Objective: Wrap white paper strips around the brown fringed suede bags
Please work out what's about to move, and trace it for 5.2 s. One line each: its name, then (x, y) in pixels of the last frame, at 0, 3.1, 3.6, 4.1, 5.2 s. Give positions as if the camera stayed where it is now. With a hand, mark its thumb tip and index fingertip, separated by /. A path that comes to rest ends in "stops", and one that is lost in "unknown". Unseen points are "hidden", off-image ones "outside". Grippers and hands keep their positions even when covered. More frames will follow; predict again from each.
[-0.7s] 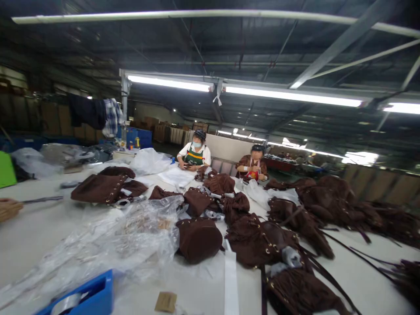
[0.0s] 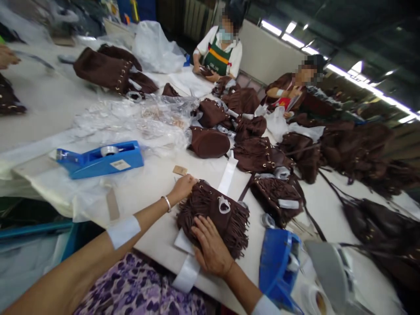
brown fringed suede bag: (214, 219) (205, 181) (205, 181) (218, 213) (212, 214)

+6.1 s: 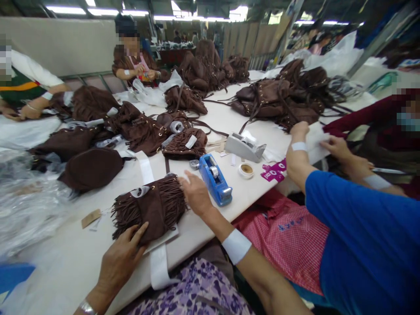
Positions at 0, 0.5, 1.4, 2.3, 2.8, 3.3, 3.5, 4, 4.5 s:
flat white backing card: (164, 239) (164, 239) (164, 239) (140, 253) (144, 245) (156, 243) (156, 242) hidden hidden
left hand: (140, 241)/(144, 225) (138, 237)/(141, 225) (137, 236)/(141, 223) (133, 235)/(145, 219) (132, 237)/(147, 220) (153, 245)/(149, 224) (152, 245)/(151, 225) (147, 246)/(153, 228) (147, 246)/(153, 231)
right hand: (176, 202)/(173, 201) (177, 216)/(181, 213) (183, 210)/(181, 207) (167, 239)/(155, 236) (166, 236)/(157, 232) (167, 233)/(166, 231) (170, 234)/(169, 232) (168, 240)/(158, 229) (168, 232)/(159, 230)

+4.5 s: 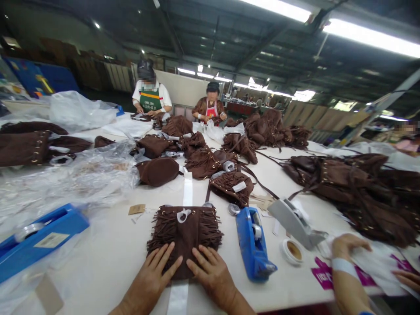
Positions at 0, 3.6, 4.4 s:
white paper strip: (188, 190) (190, 196) (184, 239)
right hand: (195, 273)/(189, 264) (193, 183)/(196, 184) (193, 256)/(182, 250)

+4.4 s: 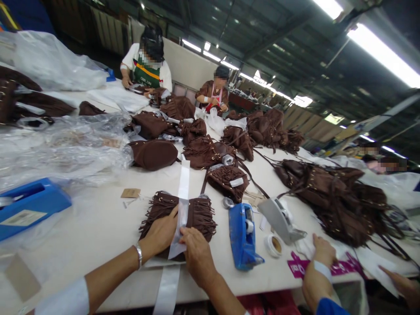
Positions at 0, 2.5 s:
brown fringed suede bag: (178, 222) (184, 213)
white paper strip: (180, 227) (185, 211)
right hand: (190, 246)/(179, 239) (195, 216)/(194, 206)

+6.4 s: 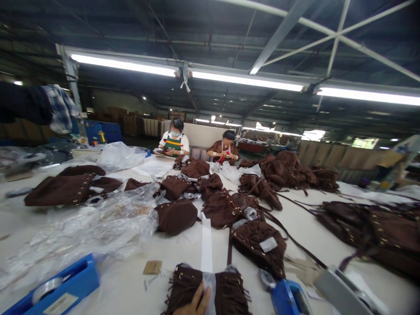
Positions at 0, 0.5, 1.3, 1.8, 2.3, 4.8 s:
brown fringed suede bag: (209, 306) outside (209, 309) outside outside (197, 288)
white paper strip: (210, 305) outside outside outside outside (205, 280)

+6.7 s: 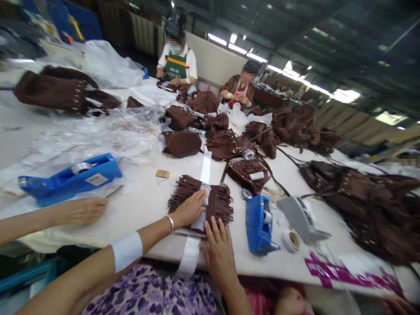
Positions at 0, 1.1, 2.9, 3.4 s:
brown fringed suede bag: (201, 203) (204, 207) (206, 208) (206, 210)
left hand: (205, 209)/(210, 195) (206, 217)/(213, 205) stops
right hand: (208, 242)/(207, 223) (202, 271)/(195, 258) unknown

